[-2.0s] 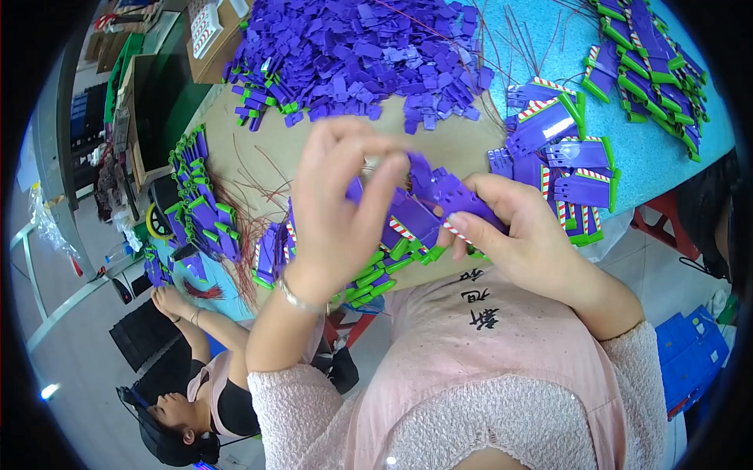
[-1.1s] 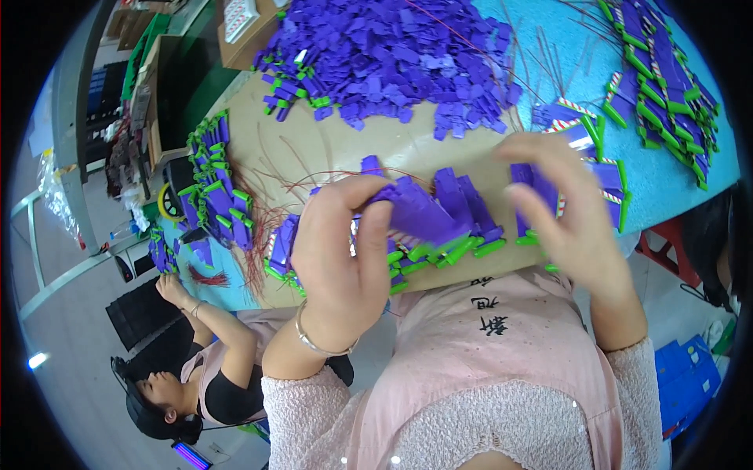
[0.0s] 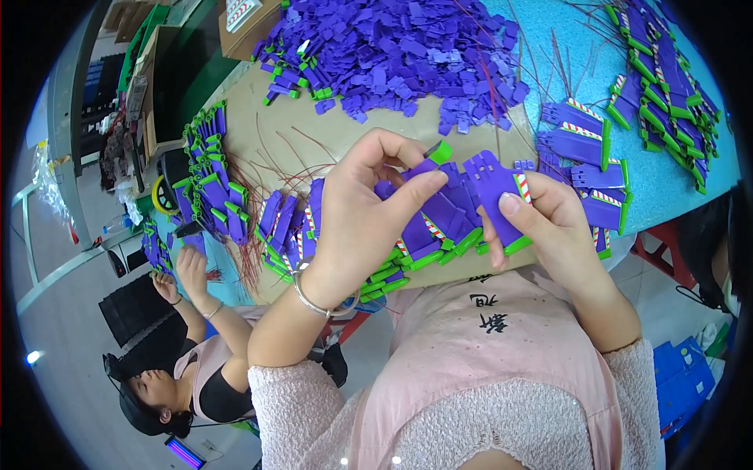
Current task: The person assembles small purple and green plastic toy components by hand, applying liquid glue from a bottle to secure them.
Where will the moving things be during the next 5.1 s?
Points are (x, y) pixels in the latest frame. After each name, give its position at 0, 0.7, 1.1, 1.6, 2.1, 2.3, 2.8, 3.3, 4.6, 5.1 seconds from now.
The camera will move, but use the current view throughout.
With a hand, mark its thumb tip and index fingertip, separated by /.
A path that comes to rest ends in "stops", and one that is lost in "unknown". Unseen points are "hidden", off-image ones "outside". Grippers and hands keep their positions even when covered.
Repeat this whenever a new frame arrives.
purple toy wing with green tip: (499, 200) (479, 234) (502, 219) (511, 217) (514, 240) (499, 239) hidden hidden hidden hidden
purple toy wing with green tip: (601, 211) (601, 211) (601, 211) (601, 211) (601, 211) (601, 211) (596, 208) (546, 220) (514, 228) (521, 239)
small purple cover plate: hidden hidden (447, 122) (486, 203) hidden hidden hidden hidden hidden hidden
left hand: (435, 179)/(425, 163) (492, 231)/(470, 225) (454, 127)/(434, 120) (482, 207)/(480, 180) (492, 227)/(486, 218) (478, 223)/(477, 219) (292, 124)/(291, 116) (329, 119)/(321, 95) (429, 79)/(427, 128) (444, 114)/(446, 102)
right hand: (502, 194)/(486, 210) (466, 256)/(454, 153) (503, 229)/(494, 206) (488, 224)/(484, 226) (493, 247)/(497, 239) (493, 259)/(497, 247) (611, 229)/(614, 193) (547, 229)/(536, 211) (516, 250)/(503, 211) (500, 254)/(499, 249)

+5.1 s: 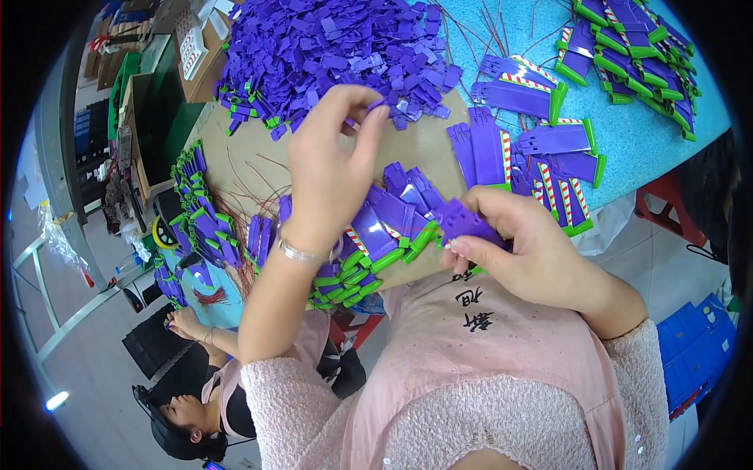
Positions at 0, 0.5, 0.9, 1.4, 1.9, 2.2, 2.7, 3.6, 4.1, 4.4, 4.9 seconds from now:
purple toy wing with green tip: (471, 229) (467, 225) (412, 230) hidden hidden hidden hidden hidden hidden hidden hidden
purple toy wing with green tip: (488, 150) (488, 150) (488, 150) (486, 148) (411, 221) (406, 232) (408, 278) (328, 227) (331, 233) (313, 239) (467, 274)
small purple cover plate: (376, 107) (428, 200) hidden hidden hidden hidden hidden hidden hidden hidden hidden
small purple flap with green tip: hidden hidden hidden (235, 127) (371, 207) (351, 195) (427, 258) hidden hidden hidden hidden
left hand: (377, 117)/(376, 105) (445, 216)/(428, 198) (377, 209)/(376, 197) (242, 131)/(232, 124) (384, 220)/(379, 195) (366, 217)/(344, 179) (438, 277)/(420, 252) (372, 276)/(347, 265) (373, 281)/(352, 275) (283, 322)/(275, 308) (342, 127)/(349, 112)
right hand: (453, 247)/(454, 242) (457, 237)/(454, 225) (441, 240)/(447, 216) (502, 159)/(486, 79) (438, 218)/(440, 161) (429, 230)/(418, 225) (447, 296)/(415, 181) (365, 225)/(343, 203) (369, 229)/(345, 205) (357, 258)/(350, 208) (472, 293)/(481, 274)

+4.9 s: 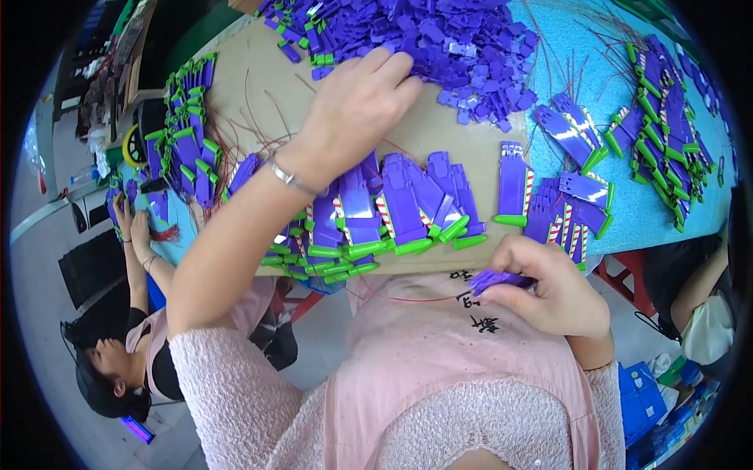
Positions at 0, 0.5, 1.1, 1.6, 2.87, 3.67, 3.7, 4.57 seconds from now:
purple toy wing with green tip: (500, 282) (487, 240) (437, 292) (280, 251) hidden hidden hidden hidden
purple toy wing with green tip: (512, 186) (512, 186) (512, 186) (512, 186) (463, 222) (462, 218) (462, 218) (541, 297)
small purple cover plate: (406, 59) (453, 231) hidden hidden hidden hidden hidden hidden
left hand: (398, 96)/(414, 85) (445, 241)/(442, 220) (424, 295)/(420, 281) (232, 199)/(251, 194) (415, 256)/(433, 237) (400, 253)/(417, 223) (398, 252)/(416, 223) (289, 53)/(277, 65)
right hand: (483, 300)/(494, 285) (472, 250)/(464, 252) (435, 302)/(450, 295) (469, 242)/(486, 209) (461, 239)/(461, 203) (461, 233)/(456, 203) (461, 233)/(456, 201) (514, 292)/(502, 276)

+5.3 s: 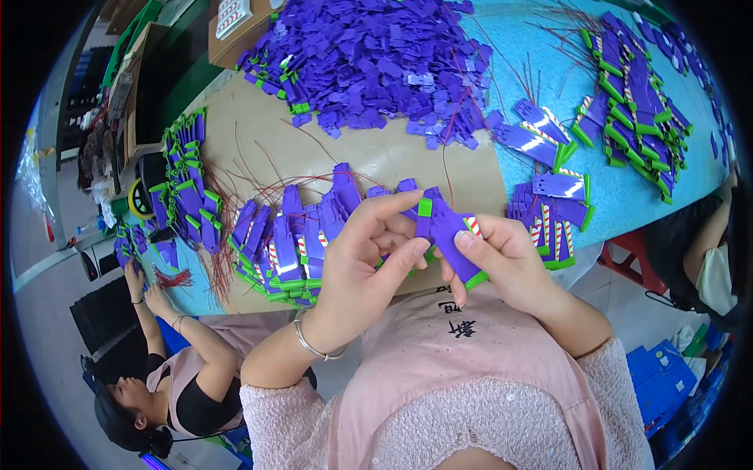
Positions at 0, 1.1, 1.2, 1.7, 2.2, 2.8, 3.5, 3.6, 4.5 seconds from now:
purple toy wing with green tip: (454, 239) (478, 260) (482, 251) (491, 257) hidden hidden hidden hidden hidden
purple toy wing with green tip: (522, 211) (522, 211) (522, 211) (522, 211) (518, 235) (497, 284) (470, 225) (471, 229) (469, 275)
small purple cover plate: hidden (403, 140) (413, 155) (469, 241) hidden hidden hidden hidden hidden
small purple flap with green tip: hidden hidden hidden hidden hidden (289, 88) (442, 195) (448, 200) hidden
left hand: (425, 244)/(418, 199) (404, 151)/(405, 136) (425, 200)/(433, 179) (471, 253)/(466, 236) (432, 171)/(430, 163) (289, 89)/(277, 99) (432, 218)/(427, 163) (442, 230)/(448, 178) (421, 140)/(426, 116)
right hand: (458, 234)/(445, 258) (461, 280)/(458, 267) (468, 259)/(461, 255) (470, 265)/(473, 261) (509, 252)/(526, 197) (477, 287)/(479, 257) (478, 220)/(454, 234) (475, 227)/(458, 243) (471, 290)/(474, 261)

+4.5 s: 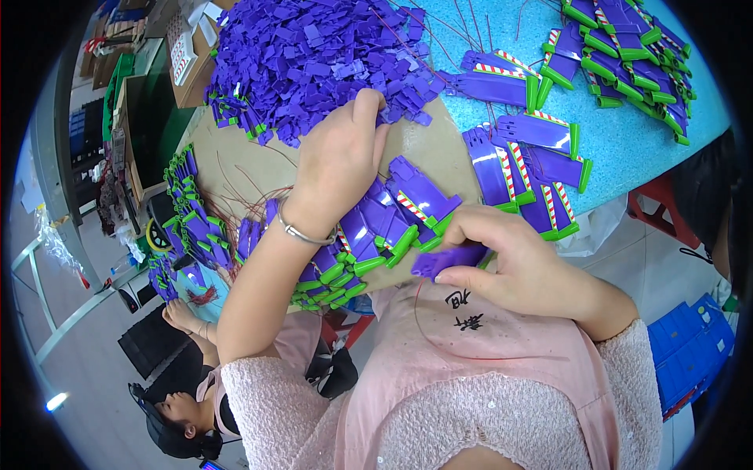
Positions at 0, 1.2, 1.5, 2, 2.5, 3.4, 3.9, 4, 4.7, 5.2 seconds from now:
purple toy wing with green tip: (451, 260) (460, 216) (460, 219) (448, 217) (440, 194) hidden hidden hidden hidden hidden
purple toy wing with green tip: (489, 169) (489, 169) (489, 169) (489, 169) (488, 175) (424, 219) (426, 227) (434, 214) (466, 224) (466, 235)
small purple cover plate: (384, 115) (431, 200) (433, 204) hidden hidden hidden hidden hidden hidden hidden
small purple flap with green tip: hidden hidden hidden hidden (256, 117) (400, 195) hidden hidden hidden hidden
left hand: (380, 126)/(376, 102) (428, 213)/(411, 195) (435, 206)/(422, 184) (412, 178)/(412, 177) (262, 125)/(252, 130) (397, 223)/(386, 179) (392, 190)/(393, 214) (286, 144)/(322, 184) (425, 229)/(437, 207) (439, 229)/(423, 221)
right hand: (444, 278)/(447, 245) (443, 227)/(451, 220) (442, 232)/(445, 221) (462, 220)/(472, 187) (497, 190)/(497, 120) (432, 211)/(427, 228) (425, 249)/(405, 165) (438, 237)/(419, 183) (446, 235)/(445, 233) (440, 244)/(451, 240)

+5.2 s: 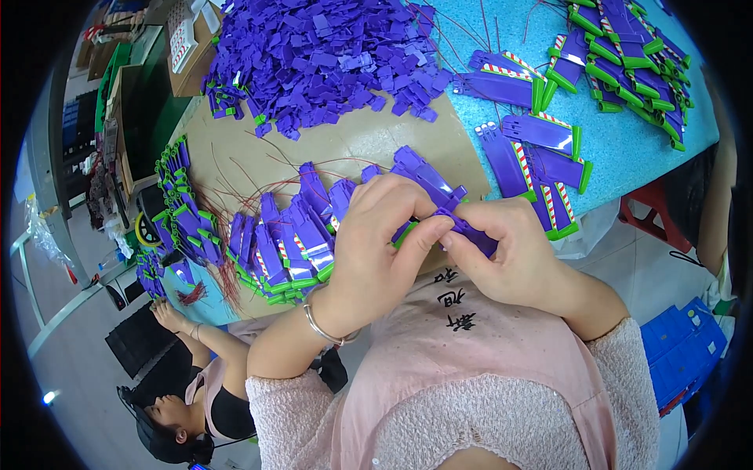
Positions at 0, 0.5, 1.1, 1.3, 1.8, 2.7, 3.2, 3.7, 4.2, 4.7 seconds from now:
purple toy wing with green tip: (505, 162) (507, 162) (438, 208) (423, 206) (418, 239) (430, 222) (441, 236) (380, 213) (386, 180) (386, 180)
bunch of purple toy wings: hidden hidden (532, 204) (532, 204) (532, 204) (532, 204) (532, 204) (532, 204) (523, 180) (481, 141)
small purple flap with green tip: hidden hidden (323, 155) (377, 199) hidden hidden hidden hidden hidden hidden
left hand: (443, 227)/(427, 218) (338, 142)/(332, 136) (320, 162)/(304, 124) (374, 208)/(365, 165) (411, 235)/(399, 230) (334, 212)/(347, 185) (408, 226)/(396, 200) (350, 185)/(349, 178) (255, 132)/(253, 122) (258, 139)/(248, 132)
right hand: (444, 241)/(454, 238) (514, 182)/(516, 128) (439, 204)/(425, 215) (429, 203)/(415, 218) (402, 267)/(385, 169) (415, 239)/(416, 238) (418, 247)/(435, 242) (534, 230)/(566, 174) (530, 204)/(541, 156) (508, 166)/(507, 119)

